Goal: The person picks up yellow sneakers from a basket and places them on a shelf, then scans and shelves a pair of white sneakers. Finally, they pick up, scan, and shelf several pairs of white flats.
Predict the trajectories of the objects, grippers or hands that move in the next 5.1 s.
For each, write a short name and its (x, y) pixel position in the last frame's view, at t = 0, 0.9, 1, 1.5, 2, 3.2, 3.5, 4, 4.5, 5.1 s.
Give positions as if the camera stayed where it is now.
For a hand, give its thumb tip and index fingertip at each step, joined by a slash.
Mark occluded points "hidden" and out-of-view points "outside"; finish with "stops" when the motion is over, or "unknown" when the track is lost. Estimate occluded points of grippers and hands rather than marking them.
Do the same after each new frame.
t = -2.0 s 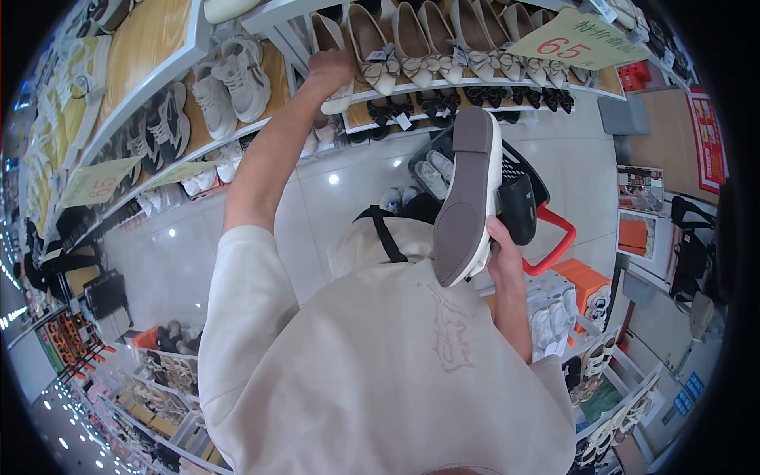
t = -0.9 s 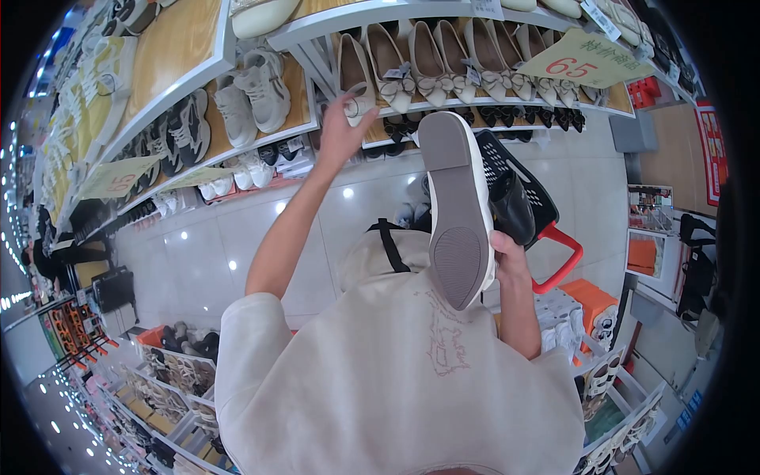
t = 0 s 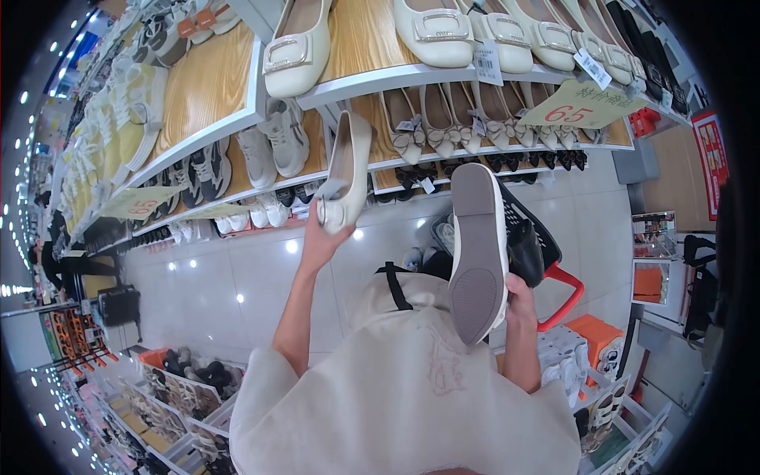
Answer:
cream flat with square buckle: (346, 172) (366, 16) (373, 10) (373, 38) stops
cream flat with bow: (479, 252) (470, 260) (466, 263) (463, 262) (431, 233) (370, 133) (376, 134) stops
black barcode scanner: (525, 253) (523, 259) (519, 259) (515, 254) (467, 230) (487, 256) (494, 245) (530, 230) (575, 218) (576, 204)
cream flat with bow and tag: (463, 118) (463, 118) (463, 118) (463, 118) (463, 118) (463, 118) (463, 118) (463, 118) (463, 118) (482, 116)
left hand: (354, 227)/(328, 192) (396, 66)/(319, 24) (403, 47)/(329, 14) (388, 103)/(335, 72) (395, 225)/(395, 206) (369, 147)/(361, 139) (389, 221)/(393, 218) (458, 239)/(463, 236) (484, 154)/(479, 126) (498, 152)/(488, 129)
right hand: (506, 276)/(492, 252) (505, 297)/(490, 247) (501, 297)/(487, 250) (497, 291)/(481, 248) (441, 253)/(446, 231) (465, 265)/(465, 249) (472, 254)/(470, 243) (511, 236)/(508, 225) (559, 222)/(556, 214) (562, 211)/(559, 204)

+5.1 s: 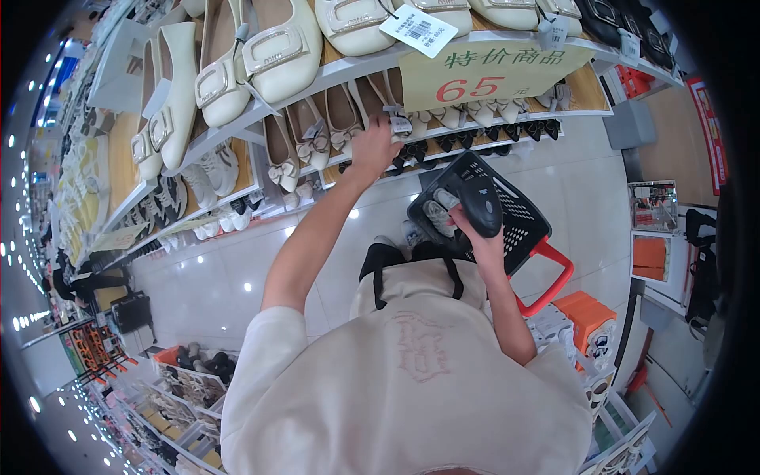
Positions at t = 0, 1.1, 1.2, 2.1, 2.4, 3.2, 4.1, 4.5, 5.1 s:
cream flat with square buckle: (281, 42) (281, 42) (281, 42) (304, 48) (318, 106) (301, 30) (271, 50) stops
black barcode scanner: (480, 204) (498, 183) (501, 182) (520, 196) (528, 178) (528, 169) (531, 179) (524, 165) (524, 182)
cream flat with bow and tag: (382, 107) (451, 190) (459, 190) (475, 196) (492, 196) (483, 186) (489, 195) (482, 177) (482, 190)
cream flat with square buckle: (354, 21) (354, 21) (354, 21) (354, 21) (354, 21) (354, 21) (352, 53) (388, 123) (386, 76)
left hand: (401, 146)/(385, 122) (459, 273)/(464, 235) (456, 272)/(466, 235) (322, 131)/(298, 72) (359, 218)/(336, 163) (344, 86)/(270, 22) (374, 157)/(370, 95) (391, 244)/(395, 213) (388, 226)/(389, 193)
right hand: (456, 216)/(457, 206) (477, 197)/(472, 185) (481, 198)/(475, 186) (502, 203)/(485, 193) (512, 195)/(468, 197) (522, 187)/(471, 182) (522, 199)/(477, 192) (516, 176)/(462, 174) (514, 197)/(461, 190)

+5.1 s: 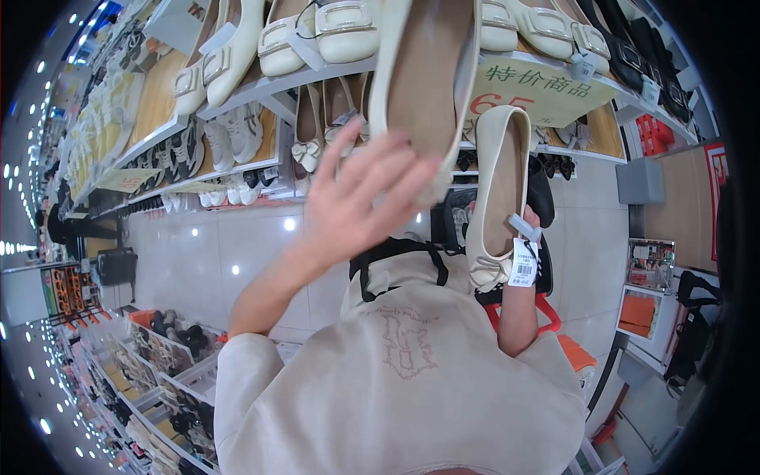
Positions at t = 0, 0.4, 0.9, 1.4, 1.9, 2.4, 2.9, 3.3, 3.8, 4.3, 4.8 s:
black barcode scanner: (539, 192) (534, 215) (543, 225) (545, 216) (533, 207) (525, 209) (514, 221) (493, 219) (486, 231) (482, 227) (513, 236)
cream flat with bow and tag: (499, 196) (495, 212) (499, 224) (502, 215) (491, 210) (477, 228) (456, 218) (438, 213) (429, 232) (429, 232) (464, 239)
cream flat with square buckle: (424, 83) (417, 14) (431, 21) (416, 64) (398, 205) (418, 218) (387, 227) (377, 224) (368, 226) (376, 233) (380, 234)
left hand: (416, 198)/(430, 156) (436, 18)/outside (455, 50)/outside (436, 146)/(413, 52) (303, 259)/(379, 195) (329, 251)/(418, 198) (319, 255)/(390, 206) (329, 243)/(374, 212) (325, 238)/(364, 212) (334, 243)/(377, 214) (338, 248)/(390, 207)
right hand: (528, 205)/(480, 191) (526, 226)/(491, 206) (526, 240)/(495, 219) (524, 230)/(499, 210) (516, 221)/(494, 209) (501, 227)/(484, 210) (480, 240)/(485, 213) (459, 243)/(468, 224) (456, 251)/(456, 227) (457, 242)/(460, 223) (484, 252)/(474, 226)

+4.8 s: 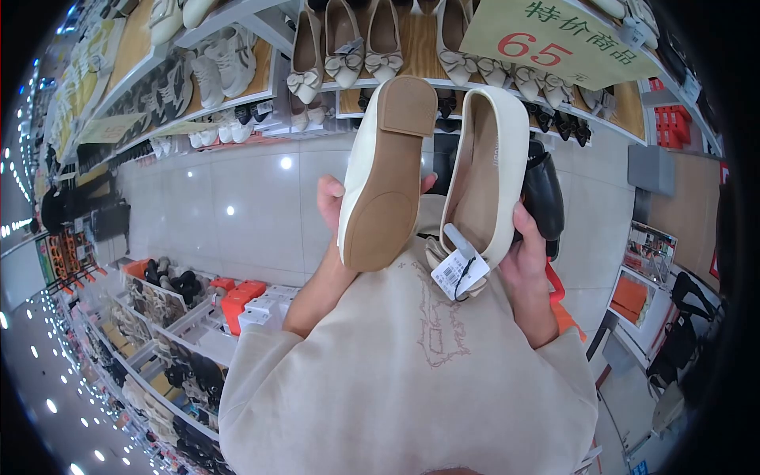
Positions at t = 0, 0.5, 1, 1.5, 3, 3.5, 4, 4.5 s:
black barcode scanner: (541, 194) (516, 197) (490, 184) (486, 176) (470, 177) (477, 167) (496, 166) (530, 178)
cream flat with bow and tag: (484, 188) (455, 184) (443, 185) (428, 176) (414, 193) (446, 196) (465, 198) (476, 181)
cream flat with square buckle: (385, 172) (381, 174) (373, 180) (359, 168) (355, 190) (416, 175) (435, 166) (424, 8)
left hand: (333, 186)/(400, 141) (330, 187)/(400, 146) (325, 191)/(384, 158) (313, 184)/(370, 144) (327, 217)/(347, 195) (409, 202)/(410, 152) (421, 183)/(412, 145) outside
right hand: (509, 207)/(496, 175) (484, 206)/(482, 187) (461, 200)/(452, 187) (455, 193)/(448, 174) (433, 202)/(443, 186) (443, 187)/(449, 163) (465, 184)/(472, 164) (491, 197)/(502, 183)

